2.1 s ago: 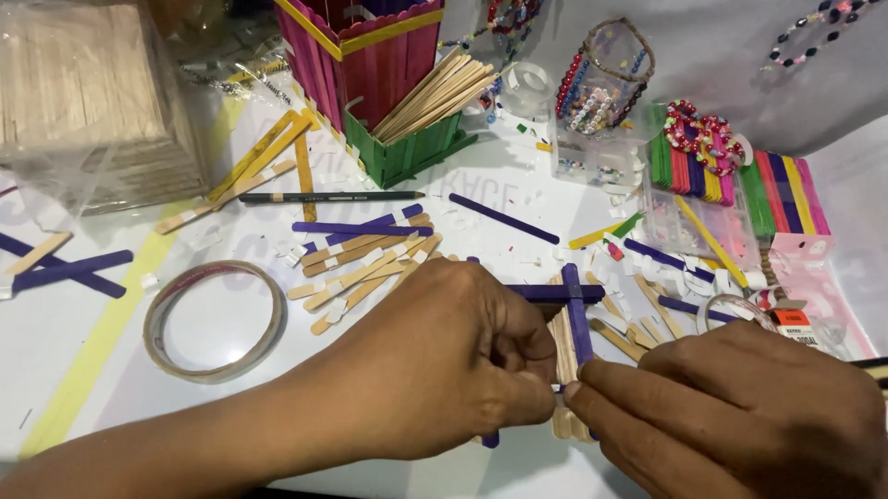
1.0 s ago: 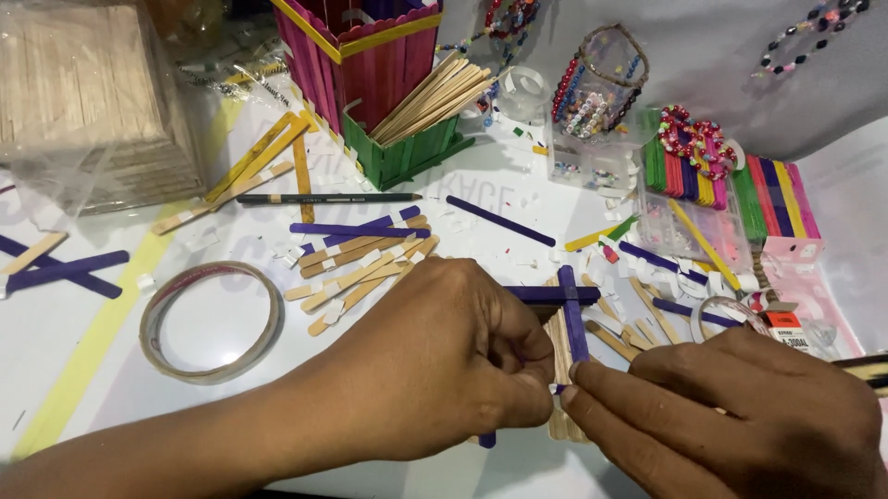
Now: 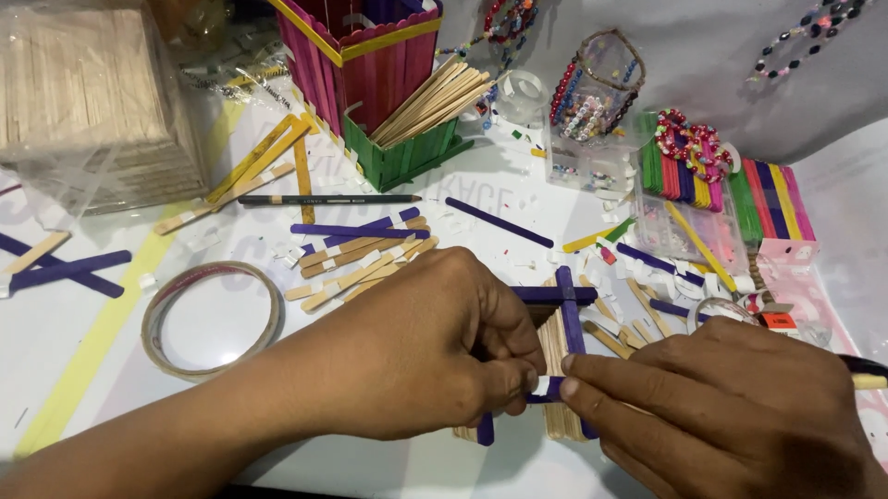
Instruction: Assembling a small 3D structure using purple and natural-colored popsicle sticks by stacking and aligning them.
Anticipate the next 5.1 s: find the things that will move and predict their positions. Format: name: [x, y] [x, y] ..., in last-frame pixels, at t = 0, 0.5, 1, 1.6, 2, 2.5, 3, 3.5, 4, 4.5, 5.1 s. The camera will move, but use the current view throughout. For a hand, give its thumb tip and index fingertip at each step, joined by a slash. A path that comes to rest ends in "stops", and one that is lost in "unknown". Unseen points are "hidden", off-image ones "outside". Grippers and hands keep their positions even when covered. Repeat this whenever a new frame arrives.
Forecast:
purple popsicle stick with tape patches: [536, 391] [544, 386] [540, 395] [541, 388] [548, 385] [548, 389] [553, 387] [548, 386] [556, 392] [550, 382] [564, 377]
cream and black utility knife: [860, 374] [850, 382] [864, 380] [861, 385] [843, 386] [855, 365] [873, 393] [864, 388] [851, 395] [766, 348] [699, 310]
left hand: [510, 376]/[533, 397] [516, 393]/[538, 405] [519, 403]/[530, 409] [513, 394]/[531, 406] [532, 388]/[533, 397] [523, 388]/[533, 411] [522, 405]/[537, 408] [519, 395]/[531, 411] [530, 407]/[522, 414] [543, 380]/[547, 401] [565, 376]/[574, 385]
right hand: [589, 415]/[579, 395] [582, 413]/[573, 379] [584, 420]/[573, 395] [576, 400]/[567, 387] [591, 387]/[566, 380] [598, 405]/[568, 383] [599, 408]/[581, 384] [595, 400]/[573, 386] [601, 407]/[569, 395] [663, 397]/[626, 345] [649, 308]/[639, 289]

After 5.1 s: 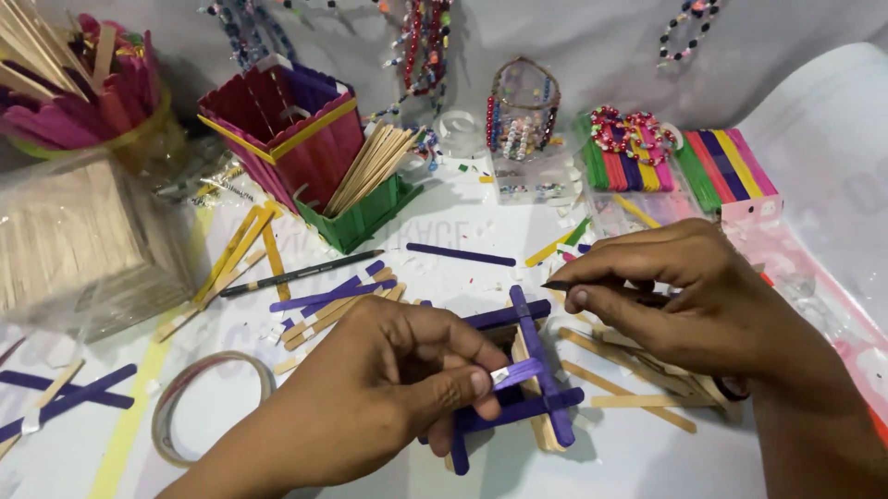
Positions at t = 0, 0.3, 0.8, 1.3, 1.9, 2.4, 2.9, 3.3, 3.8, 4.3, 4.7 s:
purple popsicle stick with tape patches: [497, 378] [498, 374] [496, 341] [481, 357] [509, 326] [512, 339] [522, 342] [501, 349] [669, 474] [614, 366] [503, 315]
cream and black utility knife: [610, 290] [614, 291] [609, 326] [615, 325] [628, 320] [623, 375] [623, 356] [641, 354] [707, 364] [648, 268] [640, 286]
left hand: [495, 378]/[510, 383] [493, 377]/[503, 383] [489, 357]/[472, 359] [504, 372]/[493, 300] [489, 370]/[507, 312] [500, 372]/[505, 330] [499, 366]/[506, 338] [512, 371]/[534, 351] [653, 491]/[658, 468] [619, 384]/[629, 379] [508, 327]/[520, 339]
right hand: [570, 297]/[557, 283] [569, 299]/[561, 288] [561, 329]/[531, 340] [533, 346]/[527, 353] [533, 314]/[545, 303] [514, 361]/[526, 360] [536, 341]/[549, 358] [597, 332]/[547, 303] outside/[745, 232] [706, 183]/[645, 171] [612, 274]/[583, 266]

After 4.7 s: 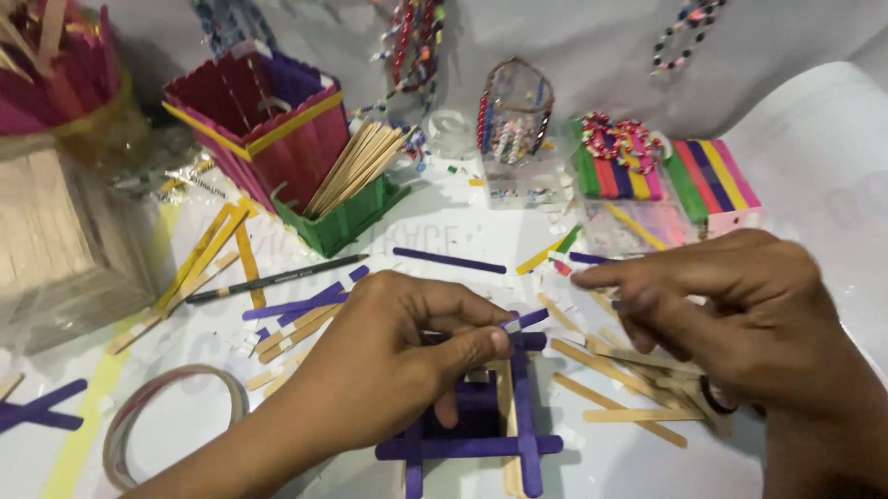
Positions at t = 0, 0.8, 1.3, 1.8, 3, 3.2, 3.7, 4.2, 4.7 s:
purple popsicle stick with tape patches: [505, 328] [512, 343] [511, 349] [511, 341] [517, 356] [519, 365] [519, 354] [522, 319] [521, 325]
cream and black utility knife: [652, 302] [739, 333] [728, 325] [736, 290] [642, 284] [628, 283] [639, 275] [634, 339] [620, 339]
left hand: [510, 341]/[522, 354] [508, 356]/[527, 376] [501, 358]/[522, 387] [507, 353]/[520, 383] [506, 367]/[503, 408] [518, 375]/[513, 421] [527, 367]/[539, 383] [511, 351]/[524, 301] [515, 353]/[528, 303]
right hand: [624, 288]/[590, 278] [546, 339]/[526, 316] [536, 345]/[520, 326] [529, 343]/[533, 324] [521, 363]/[527, 348] [545, 394]/[529, 363] [556, 383]/[544, 353] [517, 333]/[550, 322] [534, 322]/[550, 332]

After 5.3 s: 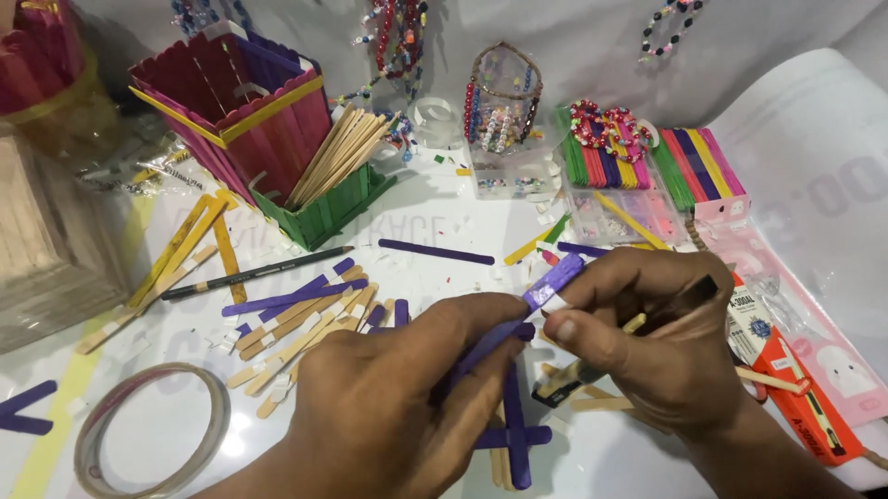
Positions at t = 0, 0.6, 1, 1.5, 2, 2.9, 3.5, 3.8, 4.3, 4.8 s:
purple popsicle stick with tape patches: [499, 333] [487, 292] [459, 328] [481, 386] [481, 338] [451, 443] stops
cream and black utility knife: [624, 333] [609, 296] [603, 280] [626, 294] stops
left hand: [512, 359]/[517, 311] [487, 309]/[483, 318] [462, 342]/[465, 356] [470, 389]/[469, 423] [372, 378]/[369, 334] [386, 497]/[380, 427] [360, 451]/[373, 420] [370, 463]/[381, 429] [368, 461]/[383, 437] [375, 453]/[373, 436]
right hand: [553, 318]/[565, 321] [579, 277]/[604, 292] [596, 287]/[584, 220] [534, 374]/[528, 367] [559, 336]/[563, 341] [532, 430]/[537, 415] [538, 446]/[544, 436] [535, 444]/[535, 427] [537, 445]/[537, 432] [539, 442]/[529, 432]

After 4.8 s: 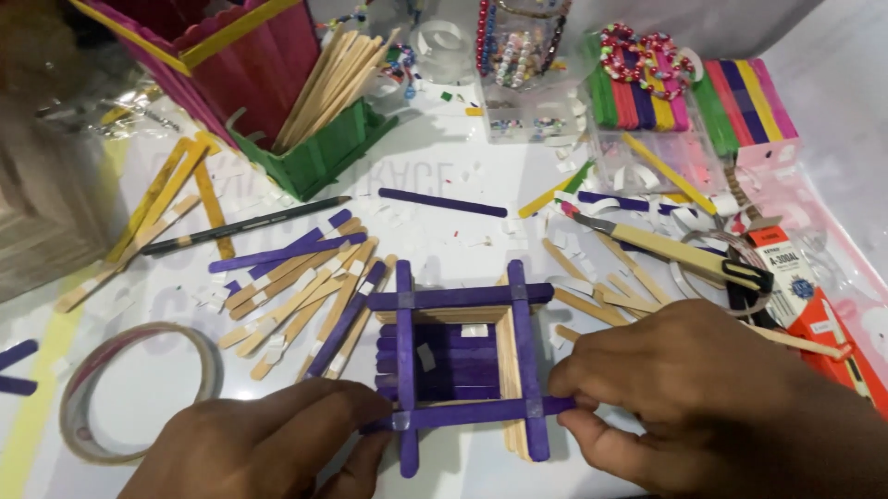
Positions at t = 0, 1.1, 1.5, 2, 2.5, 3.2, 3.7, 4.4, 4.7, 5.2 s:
purple popsicle stick with tape patches: [470, 413] [486, 407] [473, 408] [448, 410] [460, 405] [447, 369] [425, 333] [424, 358] stops
square purple and natural popsicle stick structure: [459, 356] [464, 357] [461, 358] [458, 357] [462, 352] [471, 335] [484, 341] [476, 352] stops
left hand: [383, 427]/[380, 408] [409, 450]/[411, 421] [405, 446]/[401, 417] [403, 445]/[403, 417] [400, 443]/[396, 422] [403, 445]/[366, 381] [380, 322]/[363, 334] [378, 333]/[374, 296] [107, 293]/[128, 296] [248, 259]/[237, 271]
right hand: [564, 417]/[552, 406] [579, 402]/[581, 394] [512, 433]/[509, 413] [477, 435]/[451, 427] [494, 424]/[498, 408] [560, 315]/[536, 306] [580, 334]/[561, 312] [580, 429]/[561, 389] [619, 282]/[595, 234] [595, 254]/[577, 218]

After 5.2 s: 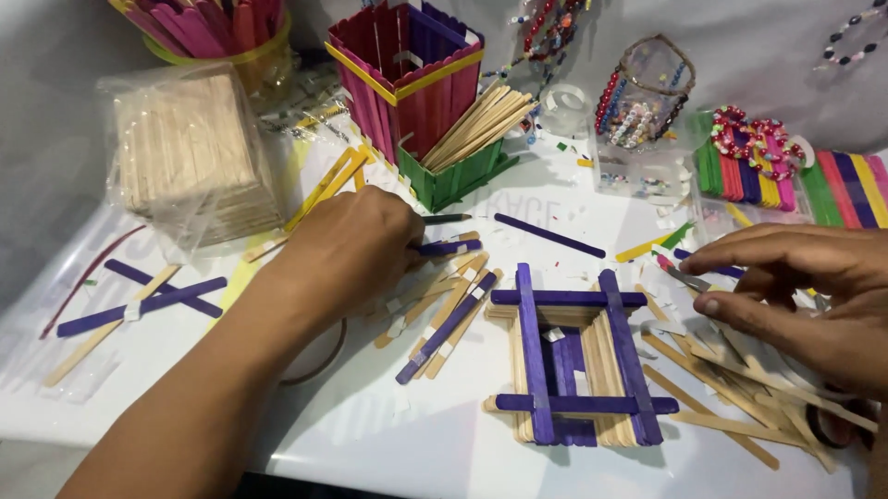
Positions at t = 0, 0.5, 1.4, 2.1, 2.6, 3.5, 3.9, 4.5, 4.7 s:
purple popsicle stick: [425, 249] [420, 250] [442, 269] [466, 278] [485, 356] [579, 268] [591, 275] [580, 289] [578, 289]
purple popsicle stick with white tape: [433, 246] [443, 241] [469, 239] stops
left hand: [392, 248]/[381, 256] [417, 253]/[386, 266] [434, 286]/[445, 270] [475, 293]/[501, 291] [512, 368]/[489, 387] [518, 282]/[520, 258] [523, 289]/[525, 269] [523, 300]/[526, 285] [521, 300]/[524, 282]
right hand: [702, 296]/[689, 262] [684, 284]/[685, 250] [678, 290]/[679, 258] [660, 296]/[660, 259] [579, 350]/[533, 323] [650, 288]/[648, 258] [660, 287]/[647, 270] [646, 298]/[621, 286] [645, 298]/[615, 283]

